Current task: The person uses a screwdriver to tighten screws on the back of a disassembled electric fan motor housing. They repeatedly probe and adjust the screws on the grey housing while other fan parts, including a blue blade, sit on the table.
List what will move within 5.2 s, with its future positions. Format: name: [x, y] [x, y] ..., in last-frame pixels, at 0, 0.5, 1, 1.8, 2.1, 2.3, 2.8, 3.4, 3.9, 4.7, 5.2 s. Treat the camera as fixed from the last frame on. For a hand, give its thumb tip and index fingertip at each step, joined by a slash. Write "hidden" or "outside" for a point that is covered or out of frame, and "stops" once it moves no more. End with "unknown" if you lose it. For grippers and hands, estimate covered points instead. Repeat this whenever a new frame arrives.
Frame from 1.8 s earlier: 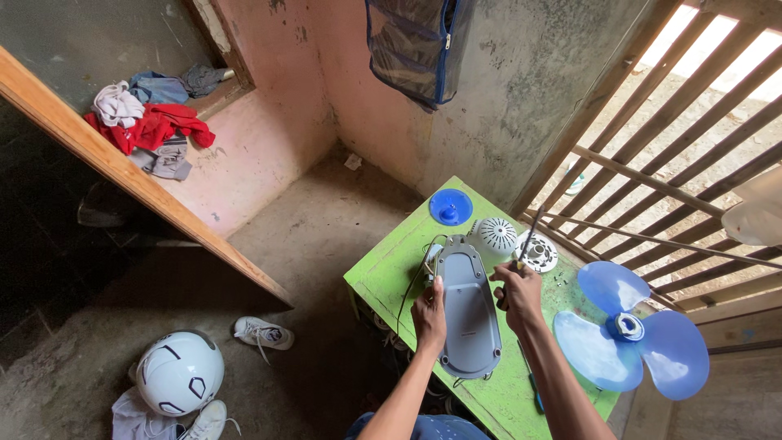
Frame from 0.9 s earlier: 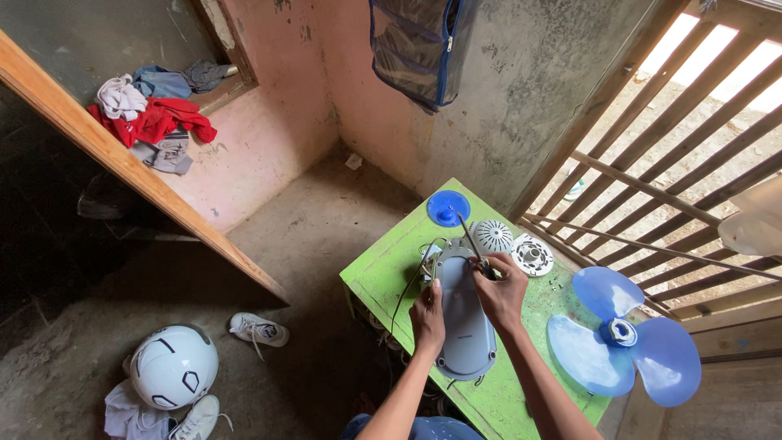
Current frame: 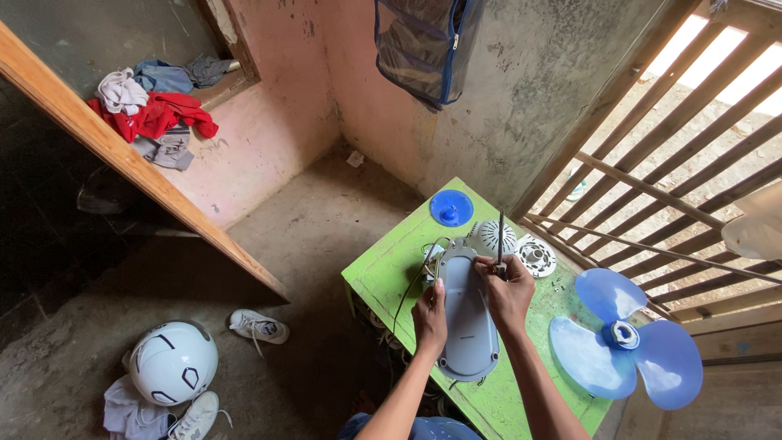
black-handled screwdriver: [500, 249] [491, 247] [481, 253] [490, 256] [500, 256] [494, 255] [493, 252] [500, 260] [493, 245] outside [629, 426]
left hand: [439, 281]/[447, 294] [437, 282]/[446, 293] [439, 281]/[446, 290] [440, 281]/[447, 297] [439, 282]/[444, 297] [441, 283]/[446, 297] [441, 283]/[448, 298] [438, 283]/[446, 296] [435, 277]/[444, 288] [443, 286]/[449, 289] [443, 299]/[445, 299]
right hand: [483, 267]/[488, 271] [478, 263]/[483, 263] [471, 263]/[485, 264] [478, 263]/[481, 259] [481, 270]/[484, 269] [480, 269]/[480, 265] [477, 268]/[482, 266] [474, 264]/[484, 258] [468, 257]/[477, 254] [616, 423]/[624, 422] [597, 409]/[612, 412]

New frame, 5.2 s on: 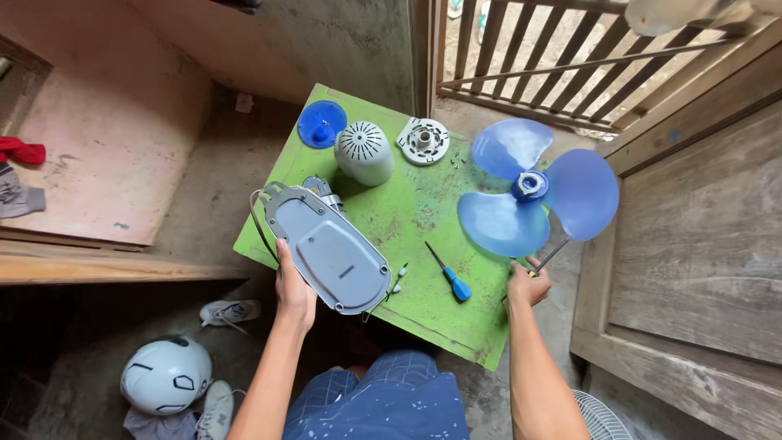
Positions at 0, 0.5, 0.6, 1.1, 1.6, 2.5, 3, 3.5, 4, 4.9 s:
grey fan housing: [326, 251] [322, 248] [324, 249] [331, 244] [324, 242] [321, 241] [317, 241] [312, 245] stops
black-handled screwdriver: [541, 265] [534, 262] [535, 263] [493, 265] [333, 215] [307, 210] [292, 211] [280, 221] [278, 221] [332, 208]
left hand: [275, 244]/[300, 234] [277, 244]/[297, 235] [277, 244]/[294, 235] [285, 244]/[310, 231] [291, 238]/[308, 235] [291, 236]/[301, 231] [292, 237]/[299, 230] [287, 236]/[295, 232] [284, 235]/[294, 231] [280, 234]/[294, 232]
right hand: [511, 262]/[526, 258] [512, 260]/[521, 263] [511, 260]/[518, 264] [464, 268]/[470, 270] [312, 237]/[316, 232] [291, 232]/[293, 231] [279, 233]/[286, 231] [272, 238]/[275, 229] [273, 242]/[270, 229] [295, 215]/[328, 201]

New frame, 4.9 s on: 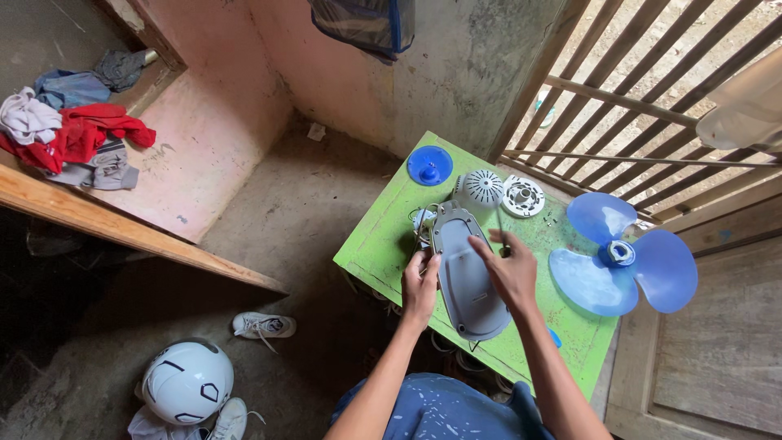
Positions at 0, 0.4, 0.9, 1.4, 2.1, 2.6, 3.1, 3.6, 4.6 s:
grey fan housing: [468, 274] [468, 276] [469, 276] [472, 273] [471, 273] [471, 275] [468, 278] [456, 277] [409, 266]
black-handled screwdriver: [502, 238] [482, 233] [477, 223] [477, 216] [476, 217] [474, 218] [474, 221] [461, 206] [350, 208]
left hand: [437, 255]/[443, 256] [430, 242]/[432, 234] [434, 243]/[432, 239] [433, 242]/[436, 250] [438, 250]/[437, 253] [437, 248]/[432, 254] [436, 250]/[430, 256] [417, 255]/[418, 260] [361, 248]/[380, 254]
right hand: [470, 239]/[490, 232] [467, 239]/[483, 256] [466, 230]/[490, 250] [465, 225]/[488, 244] [466, 226]/[490, 242] [463, 230]/[488, 244] [458, 232]/[474, 229] [450, 221]/[454, 210] [360, 224]/[360, 204]

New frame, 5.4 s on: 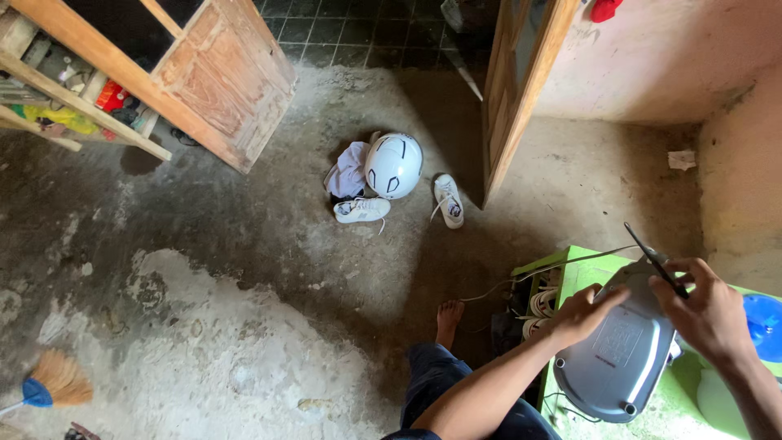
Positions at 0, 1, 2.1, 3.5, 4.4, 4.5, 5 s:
grey fan housing: [620, 345] [643, 373] [619, 355] [623, 365] [611, 372] stops
black-handled screwdriver: [657, 264] [707, 290] [604, 235] [638, 248] [626, 260] [625, 260] [667, 304]
left hand: [624, 295]/[612, 300] [651, 320]/[630, 330] [621, 301]/[614, 318] [638, 310]/[618, 334] [624, 318]/[585, 334] [621, 320]/[596, 337] [623, 329]/[609, 337]
right hand: [656, 285]/[673, 268] [699, 311]/[727, 299] [618, 266]/[613, 229] [647, 274]/[654, 246] [632, 283]/[637, 262] [631, 287]/[636, 266] [646, 339]/[678, 306]

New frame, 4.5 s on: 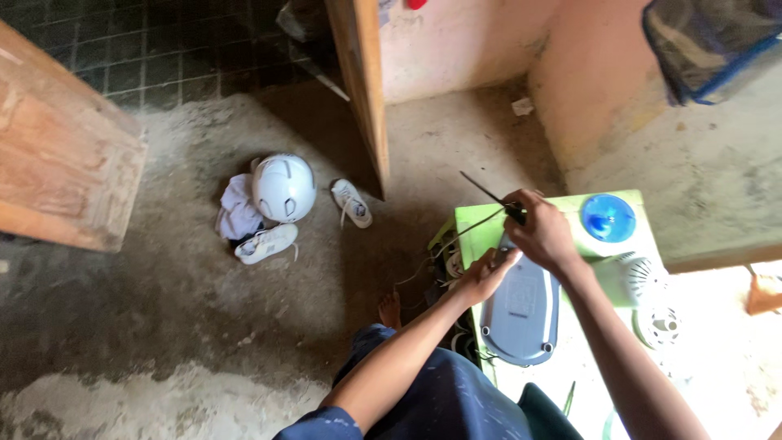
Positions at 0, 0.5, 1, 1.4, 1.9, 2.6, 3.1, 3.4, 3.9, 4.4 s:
grey fan housing: [522, 299] [524, 297] [548, 310] [558, 330] [579, 337] [577, 337] [587, 351] [600, 355] stops
black-handled screwdriver: [499, 200] [535, 224] [596, 304] [635, 360] [671, 390] [684, 390] [690, 397] [703, 406] stops
left hand: [515, 251]/[505, 273] [519, 257]/[514, 268] [545, 272]/[537, 290] [563, 298]/[542, 272] [580, 306]/[561, 275] [580, 309]/[542, 281] [590, 321]/[564, 291] [604, 325]/[584, 289] stops
right hand: [510, 220]/[508, 202] [530, 258]/[542, 222] [594, 326]/[615, 307] [641, 394]/[651, 374] [674, 417]/[690, 405] [686, 417]/[706, 401] [691, 420]/[704, 412] [706, 427]/[719, 422] [696, 423]/[708, 417] [705, 424]/[711, 417]

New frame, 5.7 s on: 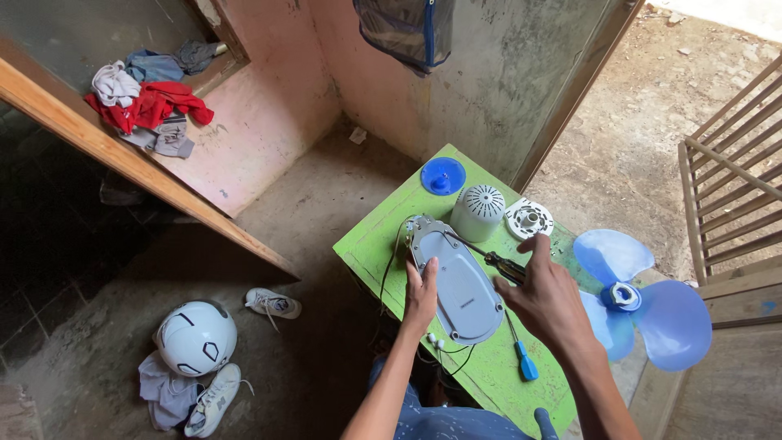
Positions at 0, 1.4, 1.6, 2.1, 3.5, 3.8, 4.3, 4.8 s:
black-handled screwdriver: [489, 258] [527, 247] [530, 218] [493, 176] [476, 232] [471, 237] [471, 235] [479, 239]
left hand: [433, 260]/[410, 256] [434, 255]/[417, 252] [428, 251]/[407, 249] [419, 240]/[390, 237] [422, 248]/[398, 257] [425, 251]/[400, 258] [425, 251]/[401, 254] [431, 247]/[403, 253]
right hand: [495, 278]/[522, 255] [534, 261]/[540, 262] [533, 230]/[538, 234] [497, 184]/[508, 181] [495, 217]/[494, 226] [490, 218]/[491, 227] [478, 225]/[483, 226] [481, 237]/[492, 232]

